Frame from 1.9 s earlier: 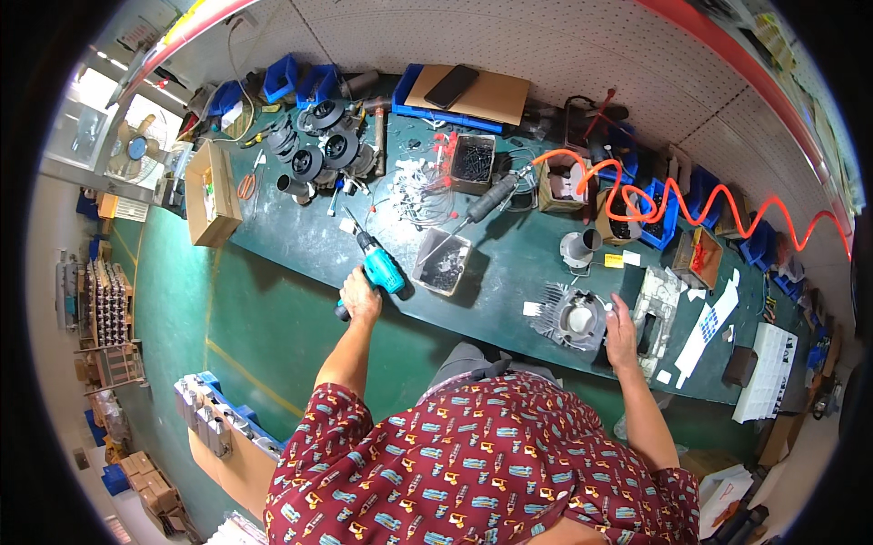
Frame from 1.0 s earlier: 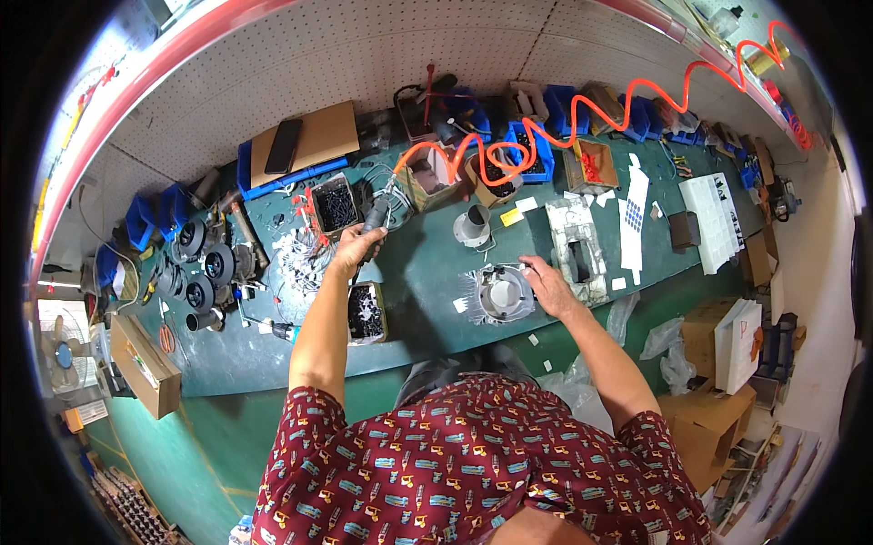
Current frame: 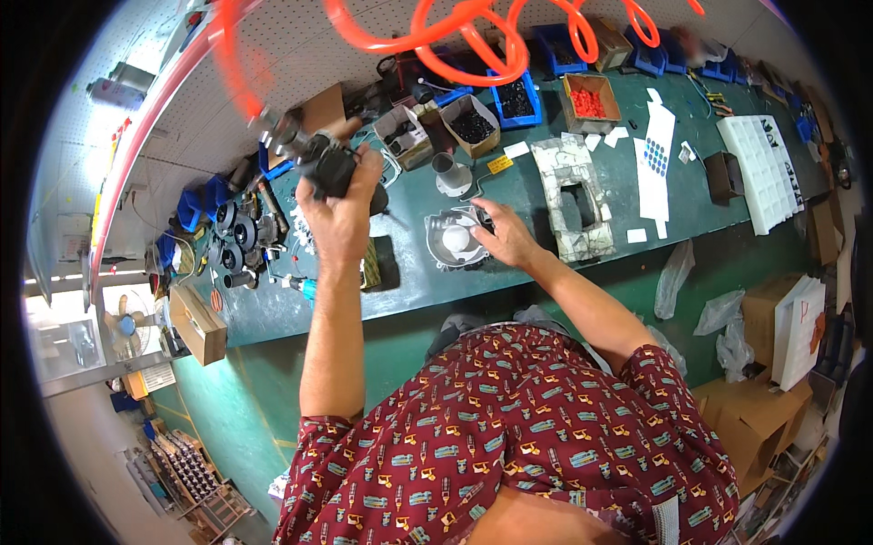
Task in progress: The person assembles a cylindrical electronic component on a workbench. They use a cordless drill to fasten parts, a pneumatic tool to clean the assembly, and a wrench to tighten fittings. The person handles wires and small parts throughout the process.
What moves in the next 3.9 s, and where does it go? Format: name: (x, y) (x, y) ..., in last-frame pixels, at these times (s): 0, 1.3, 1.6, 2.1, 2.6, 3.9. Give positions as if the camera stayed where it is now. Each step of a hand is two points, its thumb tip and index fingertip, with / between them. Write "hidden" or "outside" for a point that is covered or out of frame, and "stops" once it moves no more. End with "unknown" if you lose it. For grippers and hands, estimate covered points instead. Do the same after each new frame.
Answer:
pneumatic screwdriver with orange coiled hose: (327, 165) (363, 206) (366, 207) (414, 182) (412, 181) (402, 284)
left hand: (377, 152)/(362, 130) (389, 187)/(383, 180) (393, 186)/(384, 179) (451, 181)/(448, 170) (452, 180)/(447, 173) (443, 269)/(429, 257)

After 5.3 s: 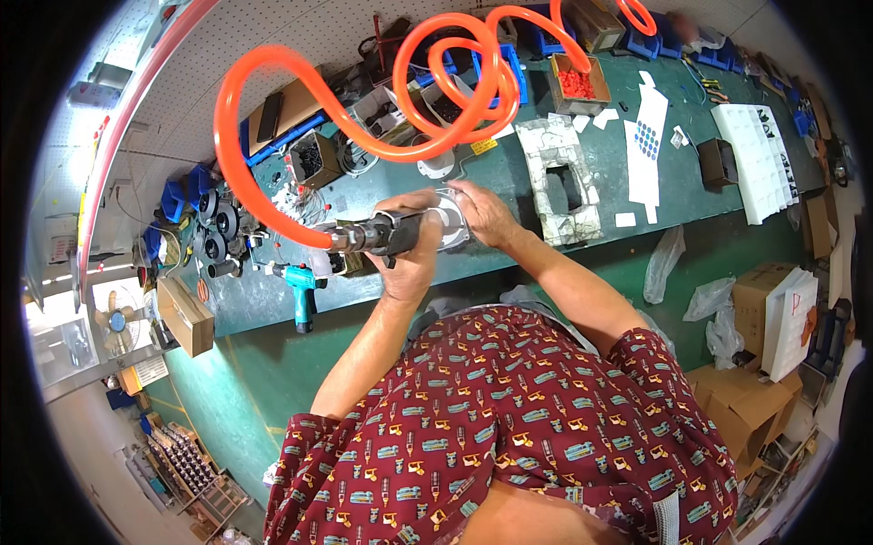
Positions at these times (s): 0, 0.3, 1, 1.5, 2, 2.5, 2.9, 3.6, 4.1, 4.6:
pneumatic screwdriver with orange coiled hose: (390, 233) (445, 235) (417, 220) (340, 248) (334, 246) (357, 230) (376, 225) (324, 165) (441, 101) (640, 136)
left hand: (437, 220)/(421, 205) (471, 235)/(470, 208) (452, 216)/(437, 199) (375, 225)/(357, 213) (365, 223)/(348, 213) (398, 214)/(382, 207) (414, 211)/(402, 209) (349, 177)/(339, 165) (464, 121)/(455, 103) (595, 158)/(590, 129)
right hand: (459, 203)/(455, 193) (455, 211)/(443, 182) (453, 195)/(448, 181) (460, 200)/(453, 187) (463, 200)/(456, 191) (461, 197)/(452, 187) (465, 196)/(456, 186) (468, 202)/(470, 182) (422, 175)/(437, 134) (626, 157)/(632, 151)

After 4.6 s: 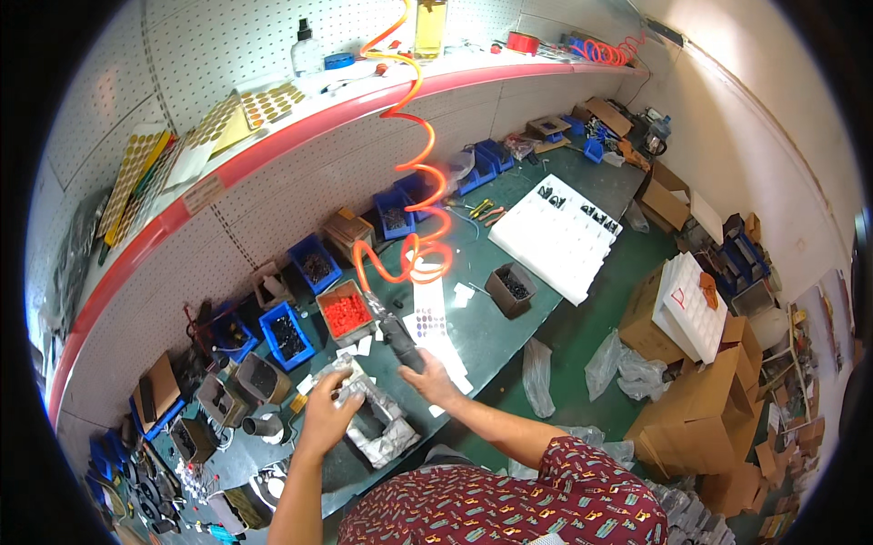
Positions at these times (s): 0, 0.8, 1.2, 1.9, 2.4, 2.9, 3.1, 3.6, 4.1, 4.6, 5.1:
pneumatic screwdriver with orange coiled hose: (401, 343) (453, 336) (463, 332) stops
round finned metal housing: (277, 484) (277, 484) (284, 482) (272, 490) (272, 490) (272, 490) (272, 490) (272, 490) (272, 490) (272, 490) (296, 474)
black round impeller motor: (149, 490) (149, 490) (149, 490) (149, 490) (149, 490) (152, 481) (150, 471) (157, 455) stops
white wire with blue fitting: hidden hidden hidden hidden (188, 499) (192, 503) (188, 503) (202, 530) (221, 534) (256, 498) (262, 483)
left hand: (357, 400)/(347, 374) (271, 490)/(246, 487) (294, 476)/(283, 470) (237, 530)/(235, 527) (200, 513)/(198, 515) (201, 515)/(203, 515) (193, 515)/(195, 516) (211, 541)/(213, 538) outside (255, 500)/(260, 503) (262, 489)/(263, 486)
right hand: (400, 368)/(408, 354) (470, 350)/(474, 335) (378, 426)/(371, 415) (308, 456)/(298, 436) (189, 483)/(188, 466) (158, 471)/(164, 459) (157, 455)/(160, 450) (167, 453)/(173, 432) (186, 492)/(186, 480) (278, 479)/(278, 459) (309, 460)/(303, 438)

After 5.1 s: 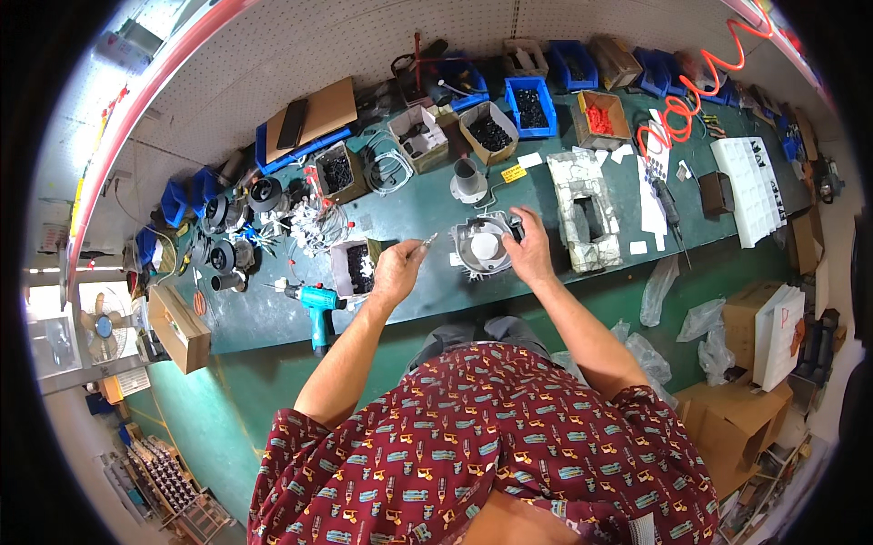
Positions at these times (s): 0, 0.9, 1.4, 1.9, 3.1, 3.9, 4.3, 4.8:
white wire with blue fitting: (423, 245) (444, 256) (444, 250) (403, 286) hidden (409, 284) (437, 255) (440, 253)
left hand: (422, 251)/(420, 249) (441, 258)/(438, 260) (450, 250)/(446, 256) (447, 258)/(441, 261) (443, 256)/(436, 253) (443, 255)/(438, 261) (440, 258)/(440, 261) (445, 265)/(441, 265)
right hand: (504, 236)/(511, 209) (504, 232)/(503, 206) (502, 231)/(502, 205) (500, 232)/(500, 207) (498, 232)/(496, 208) stops

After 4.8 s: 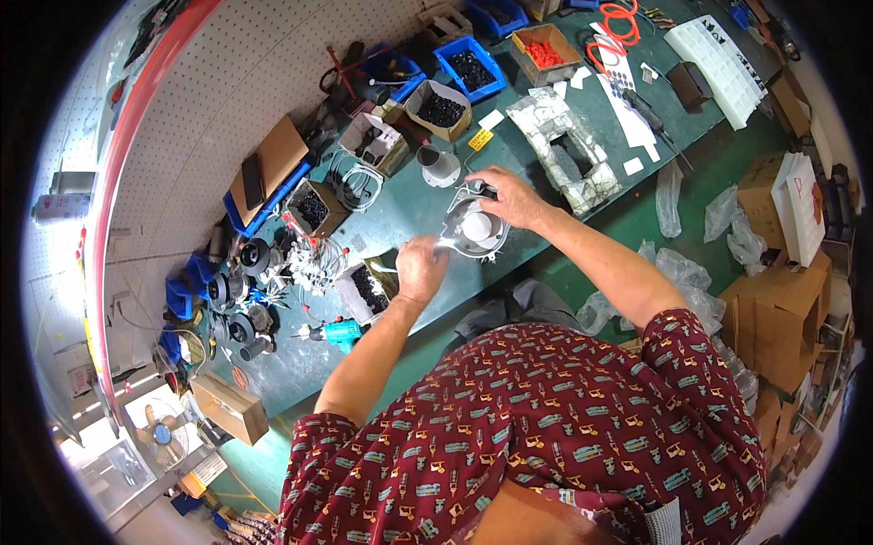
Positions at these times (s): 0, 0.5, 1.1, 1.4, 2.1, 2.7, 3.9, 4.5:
white wire with blue fitting: (439, 245) (427, 263) (412, 284) (437, 282) (404, 236) (430, 278) hidden (417, 284)
left hand: (449, 255)/(444, 256) (444, 249)/(438, 251) (404, 290)/(411, 306) (438, 296)/(444, 303) (404, 253)/(411, 261) (414, 291)/(401, 272) (447, 256)/(422, 237) (439, 289)/(414, 279)
right hand: (483, 204)/(470, 180) (484, 201)/(471, 179) (487, 201)/(475, 178) (488, 200)/(475, 177) (486, 202)/(476, 178) (499, 197)/(489, 174) (590, 162)/(588, 157) (577, 158)/(580, 143)

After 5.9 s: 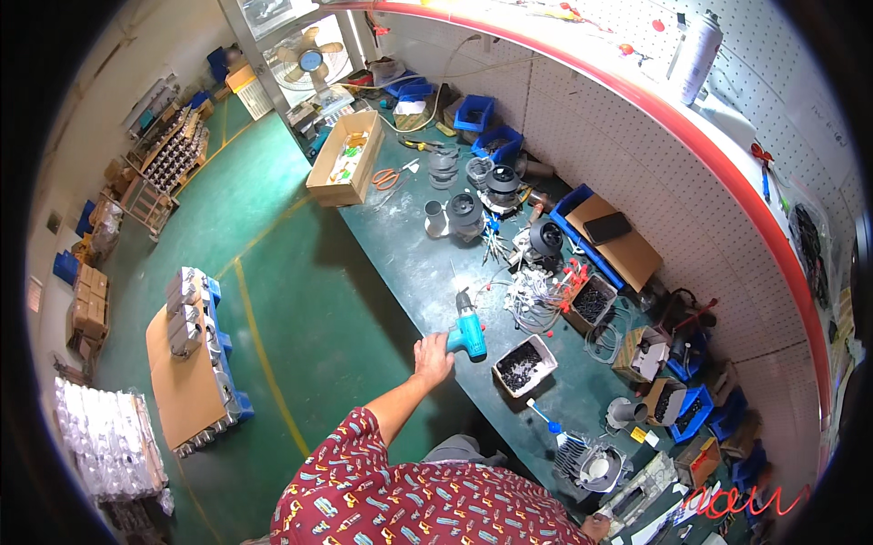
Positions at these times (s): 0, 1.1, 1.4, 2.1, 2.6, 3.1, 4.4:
slim metal tweezers: (389, 195) hidden hidden (575, 442) (582, 468) (583, 474) (539, 492)
left hand: (448, 356)/(444, 333) (398, 204)/(398, 203) (385, 201)/(378, 197) (573, 439)/(571, 435) (576, 452)/(580, 444) (575, 455)/(581, 450) (540, 468)/(555, 459)
right hand: (591, 513)/(602, 512) outside outside (605, 446)/(611, 435) stops

